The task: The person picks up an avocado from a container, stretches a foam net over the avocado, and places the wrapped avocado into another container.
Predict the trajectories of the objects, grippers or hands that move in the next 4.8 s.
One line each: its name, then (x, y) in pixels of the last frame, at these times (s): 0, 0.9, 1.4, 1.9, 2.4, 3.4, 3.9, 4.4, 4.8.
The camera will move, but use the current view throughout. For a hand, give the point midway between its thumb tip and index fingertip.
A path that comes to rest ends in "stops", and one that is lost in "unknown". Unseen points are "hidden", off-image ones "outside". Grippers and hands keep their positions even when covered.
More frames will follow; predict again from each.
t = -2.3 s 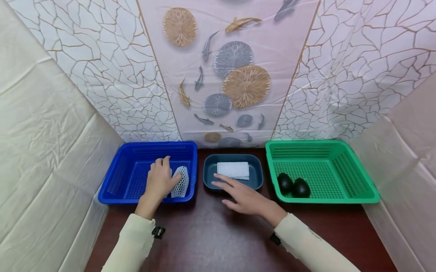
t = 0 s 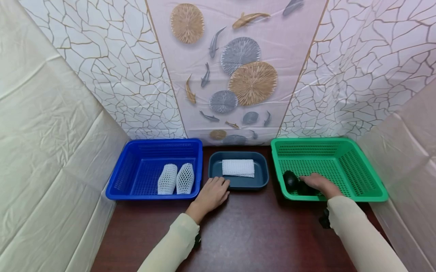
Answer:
dark green avocado: (307, 187) (308, 186) (310, 185) (310, 175) (304, 168) (275, 184) (262, 199) (259, 209) (258, 209)
right hand: (308, 174) (305, 178) (306, 177) (311, 166) (302, 162) (270, 182) (259, 198) (259, 207) (259, 207)

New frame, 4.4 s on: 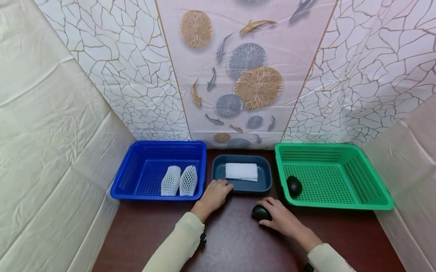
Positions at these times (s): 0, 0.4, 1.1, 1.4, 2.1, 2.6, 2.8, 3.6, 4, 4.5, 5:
white foam net: (241, 171) (241, 171) (241, 171) (241, 171) (241, 171) (241, 171) (241, 171) (243, 170) (244, 169) (246, 167) (250, 162)
left hand: (234, 188) (234, 188) (234, 188) (234, 188) (234, 188) (240, 178) (242, 174) (243, 175) (242, 171) (242, 165) (243, 161)
right hand: (262, 211) (262, 211) (261, 209) (261, 210) (261, 209) (263, 194) (262, 185) (260, 173) (259, 175) (260, 170) (267, 163)

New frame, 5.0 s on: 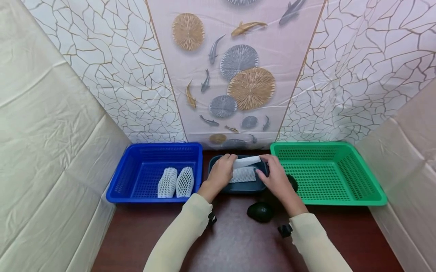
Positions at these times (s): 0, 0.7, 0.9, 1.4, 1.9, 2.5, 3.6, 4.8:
white foam net: (245, 162) (248, 167) (247, 171) (247, 176) (251, 178) (247, 178) (243, 182) (249, 177)
left hand: (239, 161) (241, 163) (240, 164) (245, 167) (254, 170) (250, 166) (245, 165) (249, 173)
right hand: (262, 163) (262, 166) (262, 167) (262, 175) (260, 176) (260, 182) (259, 185) (259, 178)

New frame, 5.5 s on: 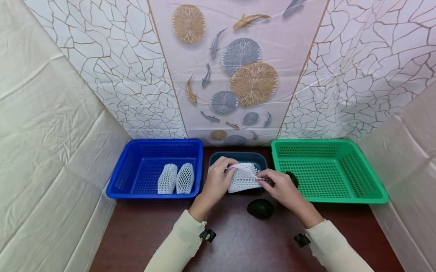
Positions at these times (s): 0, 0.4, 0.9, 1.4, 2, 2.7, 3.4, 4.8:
dark green avocado: (260, 209) (260, 209) (260, 209) (260, 209) (260, 209) (260, 209) (260, 210) (264, 179)
white foam net: (244, 177) (243, 178) (247, 176) (248, 176) (242, 176) (233, 177) (231, 179) (234, 176)
left hand: (242, 165) (241, 166) (252, 173) (249, 173) (243, 176) (234, 175) stops
right hand: (261, 180) (261, 181) (261, 178) (259, 175) (267, 177) (259, 205) (263, 208) (270, 178)

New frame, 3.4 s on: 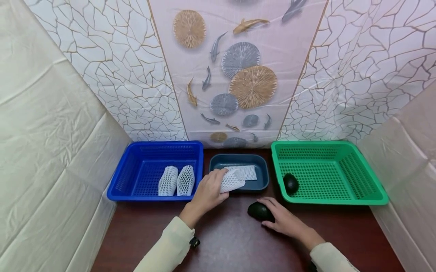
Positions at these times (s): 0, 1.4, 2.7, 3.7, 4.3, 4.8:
dark green avocado: (260, 212) (264, 181) (248, 184) stops
white foam net: (231, 181) (234, 178) (238, 184) (243, 186) stops
left hand: (232, 178) (234, 176) (240, 180) (249, 184) (244, 182) (247, 185)
right hand: (263, 210) (270, 180) (254, 183) (252, 183) (262, 180) (256, 182)

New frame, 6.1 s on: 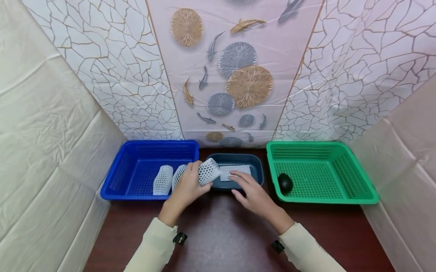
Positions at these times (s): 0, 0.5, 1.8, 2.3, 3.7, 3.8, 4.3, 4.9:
dark green avocado: (204, 174) (178, 164) (147, 177) stops
white foam net: (205, 173) (179, 163) (147, 177) stops
left hand: (211, 172) (183, 163) (151, 172) (151, 174) (161, 163) (165, 162) (185, 165) (212, 175)
right hand: (234, 183) (210, 189) (198, 201) (199, 201) (210, 196) (214, 193) (239, 183) (271, 171)

